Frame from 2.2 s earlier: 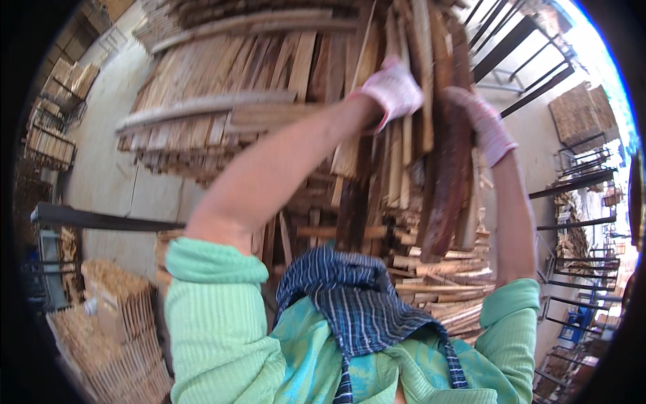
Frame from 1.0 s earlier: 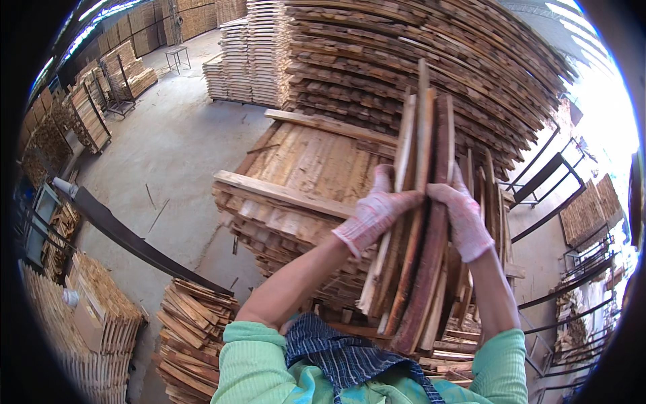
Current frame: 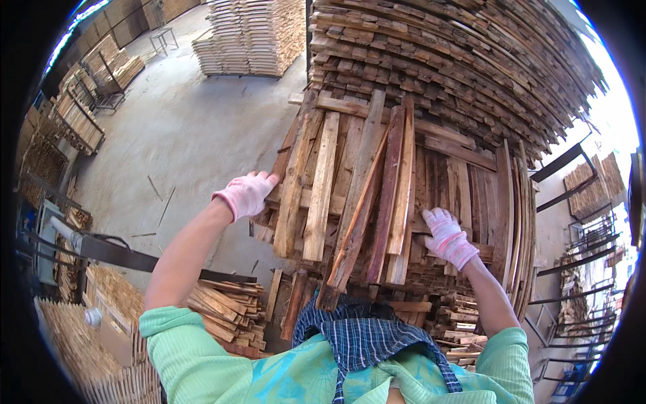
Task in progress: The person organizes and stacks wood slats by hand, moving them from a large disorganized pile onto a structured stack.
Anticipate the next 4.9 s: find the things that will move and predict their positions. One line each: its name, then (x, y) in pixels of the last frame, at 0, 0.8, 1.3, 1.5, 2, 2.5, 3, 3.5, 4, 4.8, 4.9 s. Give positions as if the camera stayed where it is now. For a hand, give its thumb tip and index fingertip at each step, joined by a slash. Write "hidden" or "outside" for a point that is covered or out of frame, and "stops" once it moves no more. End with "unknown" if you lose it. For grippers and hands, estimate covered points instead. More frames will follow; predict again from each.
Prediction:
dark reddish wood slat: (389, 192) (383, 190) (383, 186) (387, 189) (392, 188) (441, 209) (445, 194) (440, 193) (366, 166) (315, 169) (321, 165)
orange-brown bark-edged slat: (358, 207) (358, 207) (358, 207) (358, 207) (361, 197) (361, 203) (407, 193) (314, 147) (289, 146) (287, 147) (292, 144)
yellowish rough wood slat: (295, 177) (289, 176) (314, 168) (314, 156) (305, 155) stops
pale flat wood slat: (403, 182) (401, 184) (398, 180) (402, 184) (401, 190) (401, 201) hidden hidden hidden hidden hidden
left hand: (258, 204)/(271, 180) (303, 172)/(291, 140) (324, 179)/(316, 148) (323, 161)/(316, 130) (374, 184)/(365, 160) (376, 189)/(372, 161) (415, 189)/(403, 155) (335, 142)/(327, 102) (303, 148)/(298, 118) (295, 126)/(287, 131) (297, 126)/(288, 133)
right hand: (424, 241)/(425, 213) (382, 177)/(404, 154) (383, 171)/(388, 151) (386, 175)/(400, 155) (389, 172)/(407, 147) (439, 184)/(450, 170) (435, 179)/(446, 158) (433, 184)/(447, 158) (356, 148)/(371, 124) (313, 140)/(333, 124) (313, 138)/(333, 126)

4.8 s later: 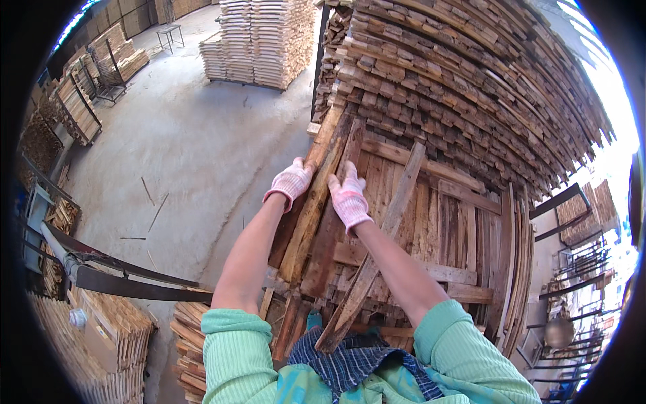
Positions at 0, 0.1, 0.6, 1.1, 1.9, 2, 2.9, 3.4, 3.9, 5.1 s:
long grey pointed slat: (382, 247) (382, 247) (382, 247) (393, 230) (482, 274) stops
bundle of light tan slats: hidden hidden hidden (521, 284) (520, 284) (518, 287) (511, 293) (527, 298) (565, 281) (533, 178)
left hand: (315, 161)/(303, 162) (316, 161)/(304, 164) (307, 163)/(295, 160) (305, 159)/(294, 157) (478, 265)/(488, 248) (502, 278)/(508, 260) (531, 274)/(519, 245) (535, 280)/(536, 249) (576, 243)/(561, 185) (505, 168)/(471, 139)
right hand: (332, 177)/(353, 161) (333, 176)/(352, 163) (325, 179)/(344, 166) (382, 202)/(402, 185) (504, 248)/(516, 232) (513, 265)/(531, 249) (530, 260)/(521, 255) (542, 268)/(534, 263) (587, 241)/(579, 216) (500, 171)/(498, 144)

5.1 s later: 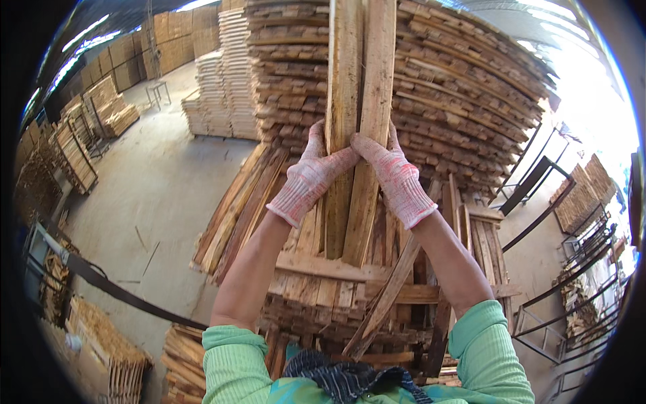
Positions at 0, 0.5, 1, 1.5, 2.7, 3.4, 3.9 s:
bundle of light tan slats: (358, 126) (329, 223) (335, 227) (303, 219) (303, 221) (275, 215) (281, 223)
left hand: (343, 135)/(333, 128) (323, 220)/(297, 216) (287, 227)/(266, 208) (291, 213)/(269, 209) (297, 213)/(277, 196) (230, 205)/(227, 210) (234, 204)/(226, 210)
right hand: (348, 141)/(368, 123) (340, 214)/(353, 206) (338, 220)/(356, 213) (314, 216)/(344, 203) (307, 216)/(329, 211) (286, 210)/(302, 208) (289, 211)/(308, 208)

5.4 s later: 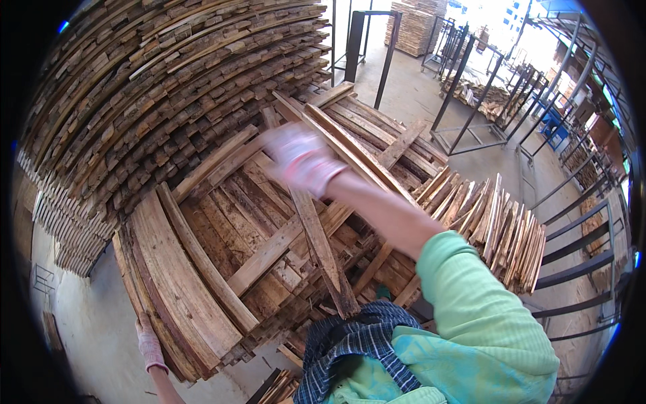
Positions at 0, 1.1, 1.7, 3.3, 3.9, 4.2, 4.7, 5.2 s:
long grey pointed slat: (311, 222) (303, 201) (353, 179) (156, 313) stops
narrow brown wood slat: (353, 151) (372, 143) (373, 141) (213, 259) hidden hidden hidden hidden
left hand: (141, 310)/(142, 310) (301, 178)/(280, 155) (347, 149)/(310, 138) (138, 300)/(124, 301) (165, 201)/(153, 179) (456, 226)/(453, 213) (481, 244)/(475, 239) (489, 246)/(474, 228)
right hand: (275, 168)/(277, 143) (353, 137)/(354, 121) (345, 127)/(345, 116) (186, 229)/(187, 216) (335, 232)/(328, 202) (459, 231)/(459, 228) (497, 258)/(501, 268) (483, 252)/(493, 258)

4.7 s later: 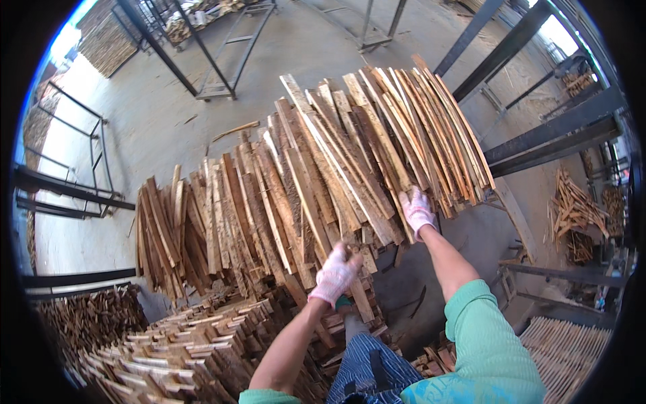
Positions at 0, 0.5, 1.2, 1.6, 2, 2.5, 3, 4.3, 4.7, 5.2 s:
bundle of long mixed slats: (338, 167) (346, 166) (331, 177) (347, 213) (347, 229) (329, 257) outside outside stops
left hand: (360, 256)/(346, 243) (371, 202)/(328, 198) (340, 214)/(305, 203) (353, 248)/(331, 250) (352, 285)/(329, 273) (345, 337)/(324, 322) outside unknown
right hand: (398, 195)/(415, 188) (372, 219)/(392, 199) (331, 250)/(357, 236) (385, 241)/(369, 234) (373, 274)/(366, 262) (359, 279)/(349, 268) outside outside unknown

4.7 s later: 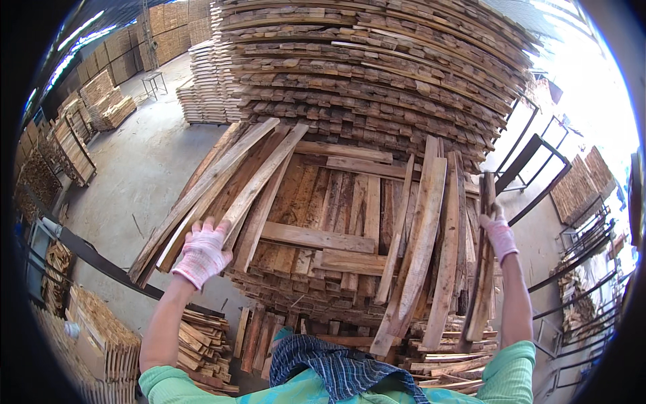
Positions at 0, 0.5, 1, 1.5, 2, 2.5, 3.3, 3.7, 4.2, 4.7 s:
brown bark-edged slats: (486, 252) (323, 211) (290, 230) (281, 206) (281, 206) (281, 206) (281, 206) (281, 206) (281, 206) hidden
small bunch of tan slats: hidden hidden hidden (407, 234) (395, 233) (432, 224) (435, 228) (432, 218) (306, 215) (291, 205)
thin pale slats: hidden hidden hidden (442, 252) (490, 252) (460, 261) (478, 249) (465, 244) (468, 232) (362, 225)
left hand: (230, 256)/(230, 223) (248, 300)/(252, 285) (220, 290)/(226, 284) (289, 262)/(301, 248) (405, 218)/(385, 204) (449, 224)/(437, 197) (443, 229)/(440, 200) (432, 214)/(431, 182) (318, 212)/(307, 186) (305, 198)/(301, 173)
right hand: (478, 218)/(489, 204) (319, 178)/(344, 161) (296, 180)/(302, 171) (426, 204)/(444, 189) (480, 179)/(484, 174) (451, 206)/(463, 204) (475, 194)/(486, 193) (458, 210)/(470, 195) (452, 193)/(462, 172) (351, 193)/(365, 168)

